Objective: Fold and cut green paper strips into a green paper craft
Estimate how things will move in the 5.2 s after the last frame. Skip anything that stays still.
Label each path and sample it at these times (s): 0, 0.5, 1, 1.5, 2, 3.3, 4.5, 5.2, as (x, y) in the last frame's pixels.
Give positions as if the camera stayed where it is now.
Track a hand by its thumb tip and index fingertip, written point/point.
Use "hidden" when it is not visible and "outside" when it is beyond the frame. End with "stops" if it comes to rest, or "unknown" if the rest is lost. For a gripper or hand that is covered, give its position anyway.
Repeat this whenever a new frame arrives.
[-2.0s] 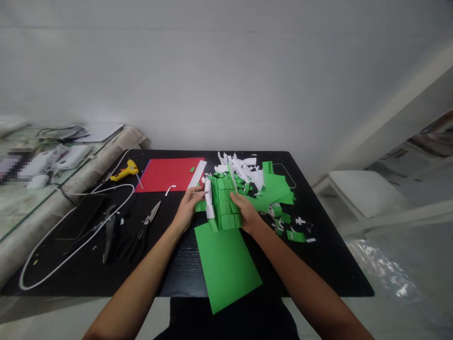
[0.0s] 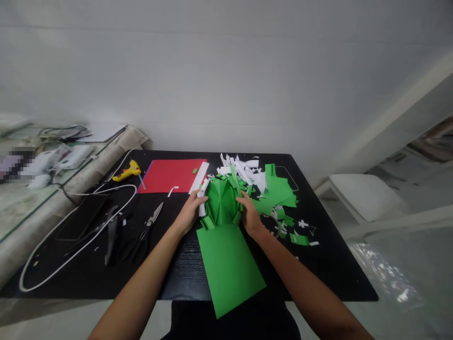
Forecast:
green and white folded paper craft: (221, 203) (219, 201) (217, 215) (219, 221) stops
left hand: (208, 196)/(207, 190) (201, 191)/(203, 187) (212, 207)/(201, 196) (213, 215)/(201, 203) (207, 213)/(200, 205) (200, 218)/(201, 207) (198, 216)/(200, 210) (196, 217)/(199, 205)
right hand: (237, 197)/(233, 189) (241, 195)/(238, 186) (218, 220)/(234, 193) (237, 214)/(236, 198) (245, 214)/(228, 209) (248, 211)/(239, 211) (250, 210)/(243, 207) (248, 211)/(243, 208)

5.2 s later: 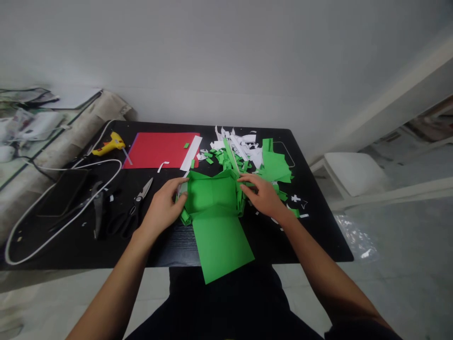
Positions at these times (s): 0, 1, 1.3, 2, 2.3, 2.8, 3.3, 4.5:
left hand: (186, 193)/(190, 180) (199, 196)/(201, 189) (201, 211)/(204, 203) (195, 221)/(197, 210) (204, 224)/(212, 214) (201, 220)/(205, 217) (201, 222)/(205, 210) (194, 222)/(193, 219)
right hand: (241, 185)/(237, 183) (228, 197)/(222, 191) (220, 214)/(216, 205) (210, 222)/(204, 210) (212, 221)/(212, 216) (213, 221)/(211, 215) (206, 224)/(204, 213) (214, 219)/(212, 218)

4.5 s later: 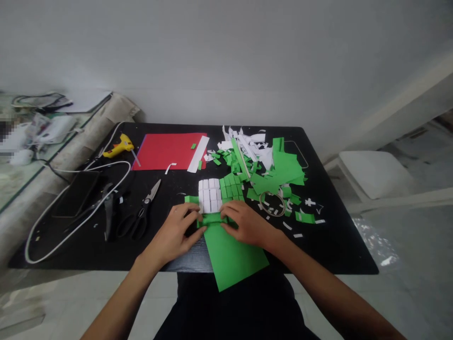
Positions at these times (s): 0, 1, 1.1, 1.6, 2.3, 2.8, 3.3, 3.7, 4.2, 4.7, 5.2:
green and white folded paper craft: (220, 200) (221, 199) (220, 198) (221, 199) (220, 202) (219, 204) (223, 210) (224, 214) (225, 217) (221, 218) (227, 220)
large green paper sheet: (234, 248) (234, 248) (234, 248) (234, 248) (234, 248) (234, 248) (234, 248) (234, 248) (235, 260) (232, 257) (239, 255)
left hand: (203, 226)/(202, 222) (207, 225)/(211, 226) (207, 222)/(212, 222) (206, 211)/(212, 209) (200, 207)/(203, 206) (201, 202)/(206, 199) (204, 202)/(206, 198) (204, 206)/(215, 204) (209, 220)/(209, 214) (207, 221)/(204, 215) (227, 247)/(218, 241)
right hand: (223, 222)/(221, 221) (218, 225)/(217, 223) (216, 220)/(218, 223) (217, 215)/(217, 212) (219, 213)/(215, 202) (216, 225)/(209, 213) (217, 228)/(211, 215) (216, 242)/(210, 225) (217, 252)/(209, 233) (231, 236)/(220, 220) (247, 234)/(229, 233)

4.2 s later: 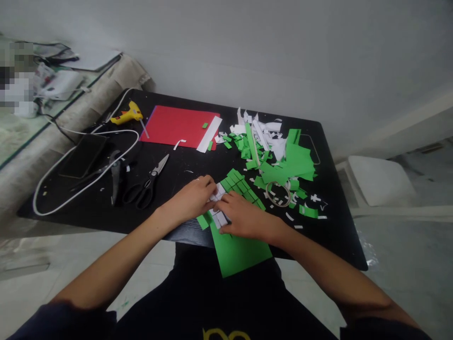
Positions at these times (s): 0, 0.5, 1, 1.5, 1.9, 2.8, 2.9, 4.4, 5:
green and white folded paper craft: (229, 200) (226, 200) (232, 203) (233, 204) (233, 203) (230, 202) (229, 203) (231, 205) (232, 210)
large green paper sheet: (239, 239) (236, 236) (245, 236) (250, 236) (250, 235) (252, 228) (254, 226) (260, 230) (260, 230)
left hand: (213, 200)/(214, 195) (212, 202)/(209, 196) (230, 228)/(221, 221) (224, 215)/(220, 219) (224, 211)/(220, 204) (217, 220)/(228, 202) (220, 222)/(229, 200) (224, 224)/(230, 203) (223, 223)/(227, 214)
right hand: (219, 231)/(213, 213) (234, 219)/(225, 201) (250, 219)/(233, 215) (258, 226)/(240, 223) (254, 228)/(240, 221) (227, 223)/(222, 206) (231, 222)/(224, 210) (235, 220)/(233, 206) (242, 233)/(235, 230)

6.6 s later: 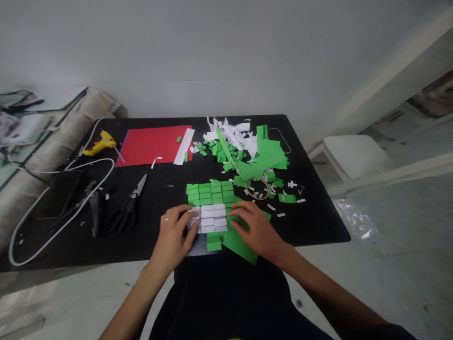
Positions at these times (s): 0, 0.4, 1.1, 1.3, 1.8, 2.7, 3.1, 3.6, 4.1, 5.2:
green and white folded paper craft: (211, 210) (210, 210) (212, 199) (213, 183) (205, 184) (209, 188) (207, 192) (212, 204) (212, 208) (215, 216)
large green paper sheet: (241, 226) (241, 226) (233, 226) (227, 222) (233, 218) stops
left hand: (196, 222)/(198, 216) (197, 242)/(210, 222) (201, 206)/(198, 211) (204, 180)/(199, 187) (190, 171)/(189, 183) (198, 199)/(196, 192) (196, 203)/(188, 188) (201, 208)/(194, 201) (202, 214)/(206, 215) (211, 220)/(207, 214)
right hand: (234, 221)/(228, 216) (232, 226)/(225, 217) (236, 197)/(234, 192) (228, 196)/(232, 182) (220, 191)/(217, 187) (219, 191)/(226, 184) (218, 204)/(222, 176) (216, 211)/(221, 202) (223, 212)/(217, 212) (225, 221)/(214, 216)

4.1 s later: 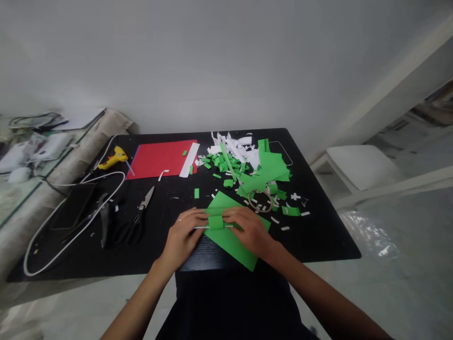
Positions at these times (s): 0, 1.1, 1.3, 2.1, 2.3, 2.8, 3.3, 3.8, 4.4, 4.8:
green and white folded paper craft: (215, 220) (219, 229) stops
left hand: (206, 227)/(210, 228) (215, 233)/(211, 227) (213, 238)/(216, 233) (211, 250)/(217, 238) (207, 249)/(217, 241) (202, 252)/(218, 244) (204, 259)/(222, 249) (207, 260)/(224, 252) (211, 255)/(219, 248) (209, 245)/(212, 240)
right hand: (226, 225)/(220, 225) (229, 234)/(218, 229) (224, 237)/(218, 230) (226, 236)/(218, 234) (224, 236)/(220, 237) (219, 228)/(221, 236) (219, 227)/(221, 236) (219, 228)/(221, 236) (218, 229)/(220, 237) (217, 227)/(219, 233)

